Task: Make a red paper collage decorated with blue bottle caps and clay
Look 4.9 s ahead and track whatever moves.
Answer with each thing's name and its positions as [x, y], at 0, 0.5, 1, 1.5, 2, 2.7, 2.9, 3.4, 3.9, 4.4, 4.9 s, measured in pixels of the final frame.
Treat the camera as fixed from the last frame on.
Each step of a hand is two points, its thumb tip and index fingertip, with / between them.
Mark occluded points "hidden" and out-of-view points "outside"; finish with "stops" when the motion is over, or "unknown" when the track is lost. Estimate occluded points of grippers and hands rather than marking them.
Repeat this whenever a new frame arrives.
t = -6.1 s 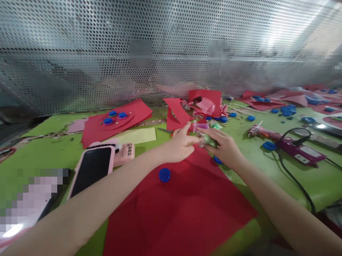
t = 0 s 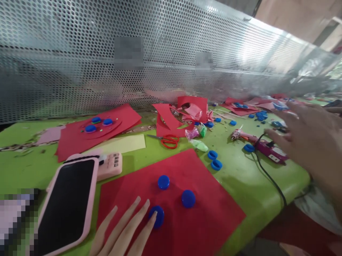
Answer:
pink clay lump: hidden hidden [215, 179] [168, 174] [146, 183] [117, 194] [128, 201] [129, 201] [135, 202] [130, 206] [136, 200]

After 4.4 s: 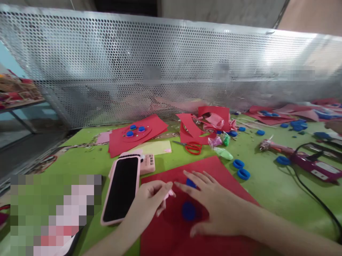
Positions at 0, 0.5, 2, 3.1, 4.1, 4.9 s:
pink clay lump: [170, 193] [173, 190] [174, 189] hidden [145, 173] [147, 164]
left hand: [174, 182]/[171, 196] [181, 190]/[178, 189] [173, 181]/[181, 189] [172, 188]/[187, 170] [146, 166]/[149, 171] [150, 163]/[155, 158]
right hand: [188, 230]/[177, 182] [196, 224]/[182, 175] [177, 191]/[167, 188] unknown

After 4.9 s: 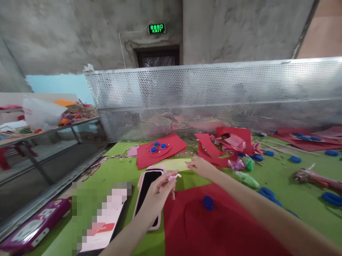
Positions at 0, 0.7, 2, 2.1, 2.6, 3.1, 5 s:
pink clay lump: [173, 178] hidden [238, 163] [233, 168] [229, 168] [238, 197] hidden
left hand: [177, 177]/[179, 173] [182, 193]/[189, 177] unknown
right hand: [187, 168]/[187, 165] [185, 187]/[178, 190] [234, 155]/[237, 168] [230, 163]/[233, 172] [244, 166]/[229, 168] [252, 170]/[223, 170] unknown

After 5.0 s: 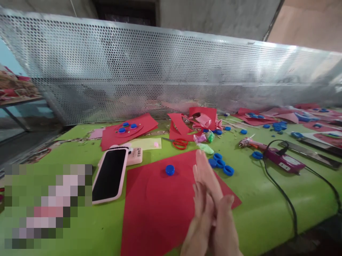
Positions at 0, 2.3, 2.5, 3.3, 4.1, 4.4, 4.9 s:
pink clay lump: hidden hidden hidden [170, 167] hidden hidden [196, 176]
left hand: [207, 216]/[201, 186] [143, 162]/[182, 162] unknown

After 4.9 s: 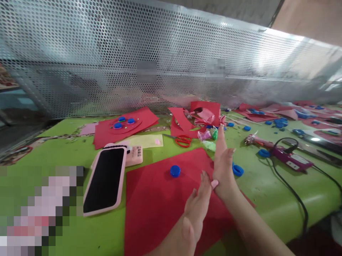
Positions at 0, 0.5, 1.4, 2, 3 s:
pink clay lump: [214, 183] hidden hidden [188, 158] [183, 157]
left hand: [183, 189]/[197, 173] [173, 139]/[184, 142] [179, 156]/[180, 148] [186, 153]/[190, 161] [186, 152]/[187, 154]
right hand: [227, 155]/[220, 127] [176, 185]/[193, 158] [190, 148]/[183, 134] [185, 159]/[183, 157] [189, 166]/[185, 142]

